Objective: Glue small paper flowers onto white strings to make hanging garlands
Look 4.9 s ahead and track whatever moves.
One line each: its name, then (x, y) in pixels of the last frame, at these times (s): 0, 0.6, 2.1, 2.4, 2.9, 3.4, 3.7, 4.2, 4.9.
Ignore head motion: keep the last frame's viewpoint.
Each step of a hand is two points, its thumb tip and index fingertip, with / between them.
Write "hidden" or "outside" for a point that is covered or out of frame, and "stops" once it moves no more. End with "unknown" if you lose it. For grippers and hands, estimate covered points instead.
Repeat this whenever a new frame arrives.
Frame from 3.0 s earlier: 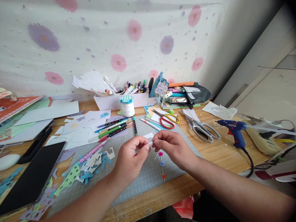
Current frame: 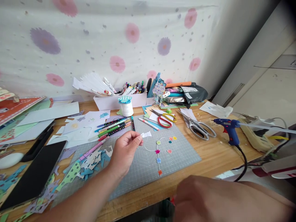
white string with a pale paper flower at its end: (149, 149) (157, 152) (159, 145) (156, 148) (156, 145) (155, 155) (151, 145) (152, 143) (152, 143)
left hand: (142, 136)/(142, 140) (150, 151)/(152, 154) (151, 146)/(152, 143) (154, 147)/(154, 147) (149, 147)/(148, 152) (144, 160)/(147, 165) (144, 150)/(143, 157) (142, 143)/(142, 145) (146, 143)/(146, 146)
right hand: outside (159, 156)/(157, 154) (162, 145)/(163, 147) (157, 148)/(156, 150) (166, 139)/(164, 141) (162, 140)/(161, 144) (154, 133)/(153, 136) (171, 140)/(171, 142) (181, 170)/(180, 172)

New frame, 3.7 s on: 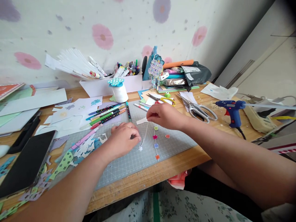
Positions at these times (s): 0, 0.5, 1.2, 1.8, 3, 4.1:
pink paper flower with white back: (167, 136) (167, 136) (162, 138) (157, 139) (142, 125) (143, 127)
blue hot glue gun: (232, 110) (232, 110) (232, 110) (232, 110) (230, 101) (176, 125)
left hand: (139, 137)/(139, 143) (137, 129)/(138, 131) (141, 130)/(141, 132) (153, 140)/(154, 141) (141, 125)/(141, 130) (141, 127)/(142, 131)
right hand: (150, 118)/(148, 121) (169, 125)/(168, 127) (178, 154)/(178, 156) (158, 139)/(161, 141) (214, 112)/(212, 110) (171, 137)/(173, 139)

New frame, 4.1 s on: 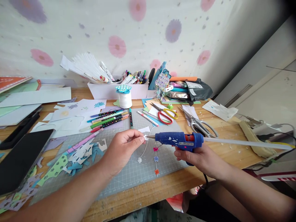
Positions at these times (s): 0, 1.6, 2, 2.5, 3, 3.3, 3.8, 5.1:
white string with a pale paper flower at its end: (146, 147) (146, 147) (146, 147) (145, 147) (145, 145) (148, 139) (149, 142) (152, 137)
pink paper flower with white back: (146, 138) (144, 132) (143, 133) (143, 133) (142, 134) (145, 136) (147, 139) (150, 143)
blue hot glue gun: (181, 141) hidden (233, 131) stops
left hand: (145, 137)/(145, 141) (144, 134)/(143, 135) (144, 134)/(143, 137) (141, 133)/(141, 137) (143, 133)/(140, 136) (146, 136)/(143, 139) (148, 138)/(145, 141) (151, 146)/(147, 147)

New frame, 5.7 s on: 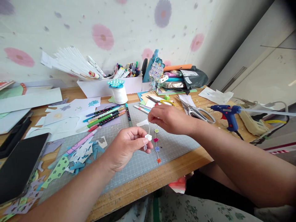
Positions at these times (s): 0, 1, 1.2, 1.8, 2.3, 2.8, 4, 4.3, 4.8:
white string with a pale paper flower at its end: (149, 129) (148, 134) (148, 134) (148, 132) (147, 133) (146, 133) (143, 131) (148, 130) (148, 134)
pink paper flower with white back: (148, 138) (147, 135) (147, 134) (146, 133) (145, 134) (144, 134) (141, 130) (142, 130) (142, 134)
left hand: (150, 140)/(148, 141) (149, 137)/(146, 140) (149, 136)/(148, 137) (147, 135)/(145, 138) (146, 136)/(145, 139) (145, 137)/(145, 138) (142, 133)/(141, 135) (144, 133)/(141, 138) (142, 138)/(143, 139)
right hand: (152, 119)/(152, 124) (150, 135)/(152, 135) (149, 133)/(152, 134) (147, 132)/(150, 134) (147, 134)/(150, 134) (149, 133)/(145, 136) (155, 131)/(144, 136) (155, 128)/(153, 131) (156, 133)/(150, 128)

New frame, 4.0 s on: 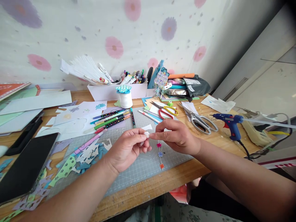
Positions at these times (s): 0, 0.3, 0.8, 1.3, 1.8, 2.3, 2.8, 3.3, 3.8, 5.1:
white string with a pale paper flower at its end: (150, 135) (154, 134) (153, 138) (150, 142) (150, 141) (150, 142) (152, 139) (152, 136) (154, 134) (155, 133)
pink paper flower with white back: (147, 134) (148, 134) (148, 138) (147, 141) (147, 144) (148, 143) (149, 142) stops
left hand: (148, 137)/(147, 139) (150, 137)/(147, 141) (147, 142)/(147, 143) (142, 146)/(141, 147) (142, 145)/(143, 144) (148, 145)/(146, 146) (144, 141)/(146, 141) (142, 145)/(145, 142) (142, 144)/(145, 142) (142, 132)/(142, 134)
right hand: (161, 136)/(151, 140) (161, 133)/(159, 136) (160, 138)/(155, 132) (159, 139)/(151, 136) (156, 138)/(149, 134) (154, 139)/(148, 135) (156, 136)/(150, 133) (157, 133)/(150, 128) (161, 126)/(156, 122) (181, 124)/(187, 122)

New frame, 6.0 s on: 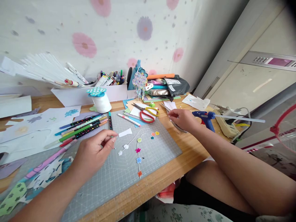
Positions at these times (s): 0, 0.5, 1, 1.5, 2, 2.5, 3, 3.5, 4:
yellow paper flower with white back: (157, 133) (156, 133) (157, 139) (158, 145) (158, 160) (141, 150) (127, 140) (130, 142) (132, 143)
left hand: (114, 139)/(116, 137) (113, 138)/(116, 135) (113, 138)/(117, 137) (115, 140)/(118, 139) (121, 151)/(121, 151) stops
right hand: (171, 118)/(168, 117) (158, 134)/(155, 135) (161, 142)/(161, 142) (161, 146)/(158, 148) (162, 166)/(159, 164) (155, 154)/(153, 159) (132, 137)/(128, 141) (132, 137)/(129, 144) (136, 137)/(131, 146)

